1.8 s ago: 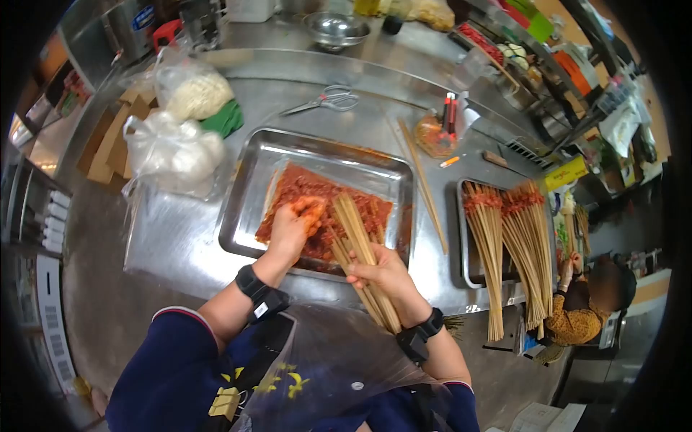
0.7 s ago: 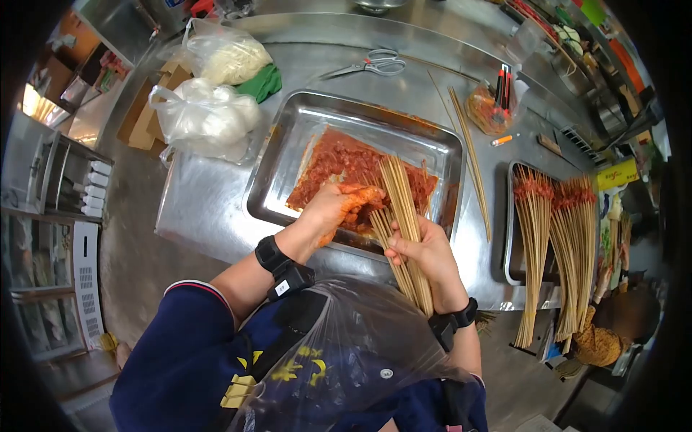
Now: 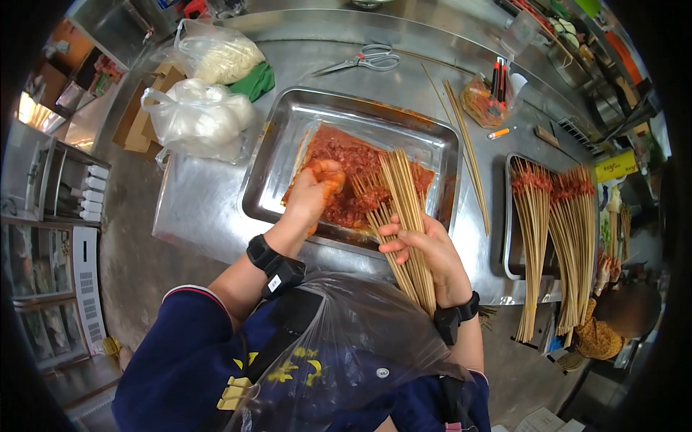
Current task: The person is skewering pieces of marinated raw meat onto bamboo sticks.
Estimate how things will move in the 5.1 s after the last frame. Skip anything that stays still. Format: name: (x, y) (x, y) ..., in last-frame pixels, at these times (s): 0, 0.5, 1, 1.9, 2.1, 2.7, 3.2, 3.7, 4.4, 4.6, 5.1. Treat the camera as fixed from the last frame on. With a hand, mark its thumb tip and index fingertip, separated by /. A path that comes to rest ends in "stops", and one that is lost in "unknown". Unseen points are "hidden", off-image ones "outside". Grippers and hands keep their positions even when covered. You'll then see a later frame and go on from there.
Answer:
bundle of bamboo skewers: (408, 229) (426, 234) (421, 232) (412, 234) (411, 235) (411, 232) (403, 233) (395, 229) (400, 231) (401, 233) (406, 231)
piece of marinated meat: hidden hidden hidden hidden hidden (331, 180) (342, 172) (339, 165) (364, 193) (369, 199) (369, 197)
left hand: (338, 175)/(339, 170) (358, 175)/(366, 162) (366, 187)/(384, 171) (334, 206)/(337, 205) (333, 209)/(335, 207) (336, 187)/(340, 183) (348, 168)/(354, 165) (338, 156)/(349, 168) (359, 186)/(370, 190) (366, 193)/(375, 196) (370, 193)/(371, 199)
right hand: (403, 230)/(394, 219) (433, 233)/(423, 217) (424, 236)/(411, 224) (411, 236)/(402, 223) (411, 238)/(401, 224) (402, 242)/(399, 228) (397, 244)/(394, 229) (386, 243)/(389, 234) (389, 242)/(390, 232) (391, 242)/(393, 233) (405, 237)/(395, 226)

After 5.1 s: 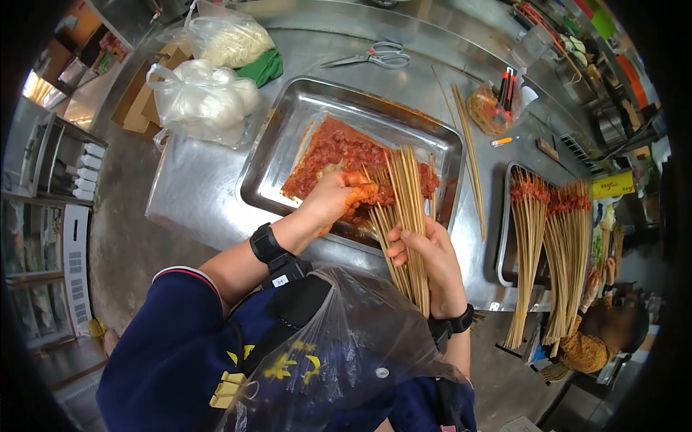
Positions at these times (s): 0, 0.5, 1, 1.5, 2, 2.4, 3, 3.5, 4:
left hand: (373, 189)/(374, 194) (311, 157)/(317, 153) (343, 163)/(349, 158) (328, 147)/(333, 143) (340, 146)/(344, 138) (341, 153)/(339, 155) (328, 168)/(328, 166) (341, 152)/(354, 157) (348, 163)/(356, 164)
right hand: (407, 235)/(397, 223) (407, 230)/(399, 217) (402, 236)/(397, 227) (407, 235)/(401, 228) (411, 240)/(404, 231) (408, 239)/(403, 230) (403, 242)/(400, 233) (388, 242)/(391, 230) (389, 246)/(392, 234)

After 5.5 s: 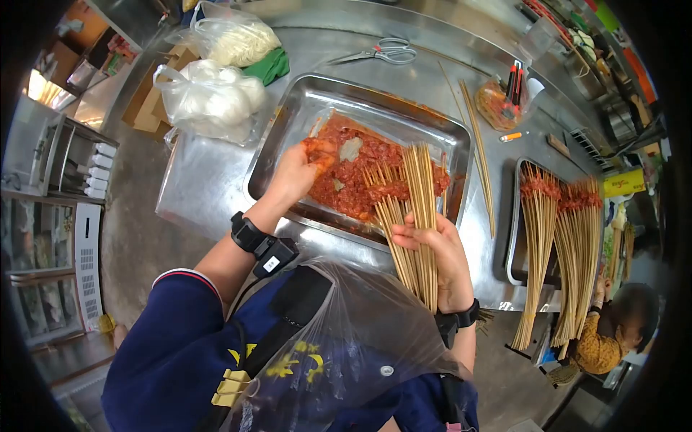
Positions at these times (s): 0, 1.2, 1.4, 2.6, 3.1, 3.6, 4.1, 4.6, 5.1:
piece of marinated meat: hidden (348, 151) (355, 150) (371, 186) hidden hidden hidden hidden hidden
left hand: (330, 161)/(332, 152) (342, 144)/(354, 149) (349, 143)/(362, 146) (372, 183)/(378, 184) (333, 166)/(335, 159) (338, 182)/(339, 172) (343, 152)/(353, 151) stops
right hand: (418, 230)/(409, 216) (397, 236)/(396, 226) (397, 236)/(395, 226) (403, 230)/(405, 216) (418, 227)/(412, 218) (412, 226)/(408, 219) (391, 235)/(398, 224) stops

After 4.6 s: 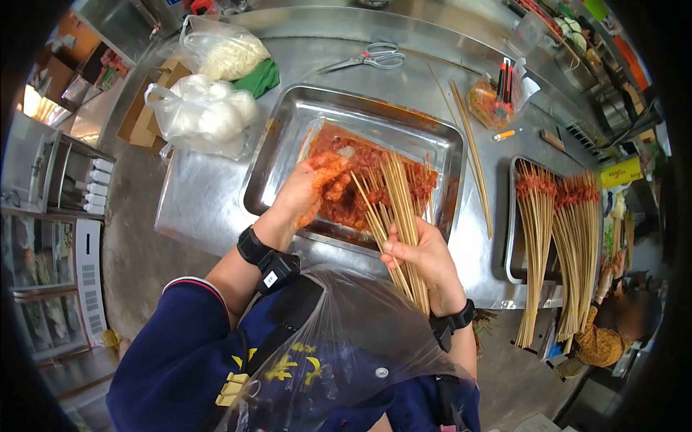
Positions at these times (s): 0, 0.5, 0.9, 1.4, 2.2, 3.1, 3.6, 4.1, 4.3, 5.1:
bundle of bamboo skewers: (402, 230) (401, 230) (398, 231) (400, 228) (403, 229) (406, 228) (414, 224) (411, 227) (414, 229) (416, 242)
piece of marinated meat: (343, 164) (343, 168) (356, 173) (364, 195) hidden hidden hidden hidden hidden hidden
left hand: (338, 162)/(347, 162) (338, 164)/(346, 165) (345, 167)/(359, 175) (360, 188)/(369, 197) (343, 175)/(352, 177) (363, 182)/(371, 187) (349, 165)/(352, 170) (325, 197)/(328, 192) (328, 198)/(332, 193) (342, 170)/(351, 171)
right hand: (387, 242)/(394, 231) (385, 244)/(390, 233) (384, 245)/(390, 231) (386, 243)/(391, 231) (391, 241)/(393, 222) (393, 240)/(396, 225) (413, 224)/(401, 218) (409, 230)/(400, 220) (408, 227)/(401, 218) (401, 236)/(393, 225)

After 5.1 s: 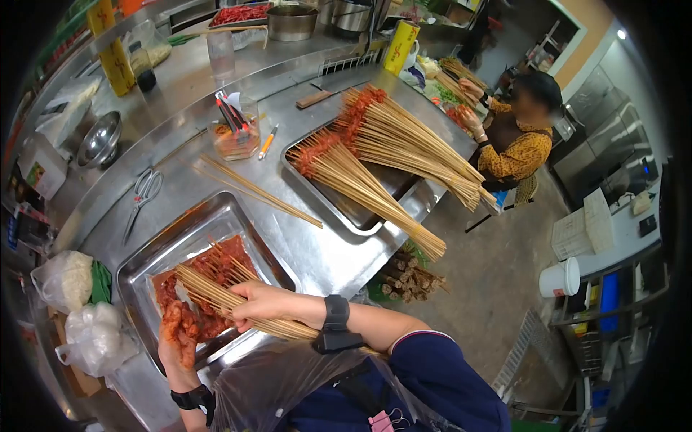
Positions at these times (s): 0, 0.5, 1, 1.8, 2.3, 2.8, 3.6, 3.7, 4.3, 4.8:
bundle of bamboo skewers: (249, 307) (247, 308) (244, 309) (232, 312) stops
piece of marinated meat: (176, 313) (171, 309) (171, 307) (172, 304) (171, 303) (179, 304) (175, 303) (179, 304) (199, 313) hidden
left hand: (173, 309)/(179, 304) (168, 306)/(176, 300) (164, 301)/(178, 297) (167, 309)/(173, 298) (160, 306)/(169, 297) (171, 310)/(182, 299) (167, 308)/(178, 300) (172, 308)/(183, 301) (197, 311)/(200, 309) (176, 329)/(172, 320)

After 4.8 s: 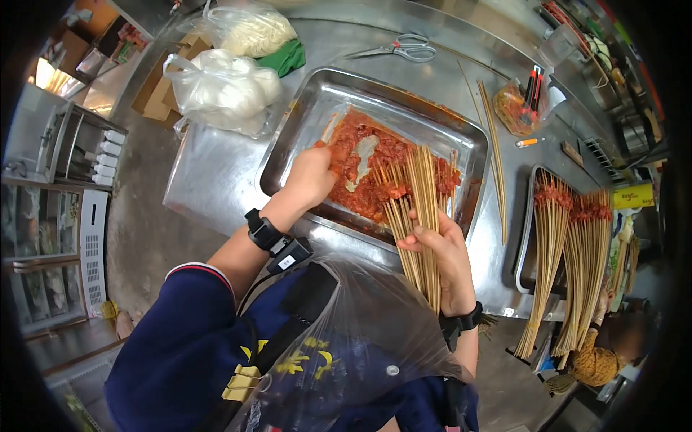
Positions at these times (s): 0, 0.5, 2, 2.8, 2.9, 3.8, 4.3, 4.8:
piece of marinated meat: hidden hidden (369, 157) (384, 189) (388, 190) hidden hidden hidden
left hand: (334, 170)/(338, 159) (352, 176)/(355, 172) (365, 153)/(374, 153) (374, 176)/(382, 178) (379, 179)/(389, 182) (343, 172)/(347, 160) (355, 183)/(354, 172) (357, 143)/(373, 153)
right hand: (420, 227)/(412, 214) (412, 231)/(412, 220) (398, 236)/(403, 226) (401, 234)/(405, 223) (402, 235)/(405, 223) (421, 226)/(411, 212) (411, 228)/(411, 215) (400, 236)/(402, 226)

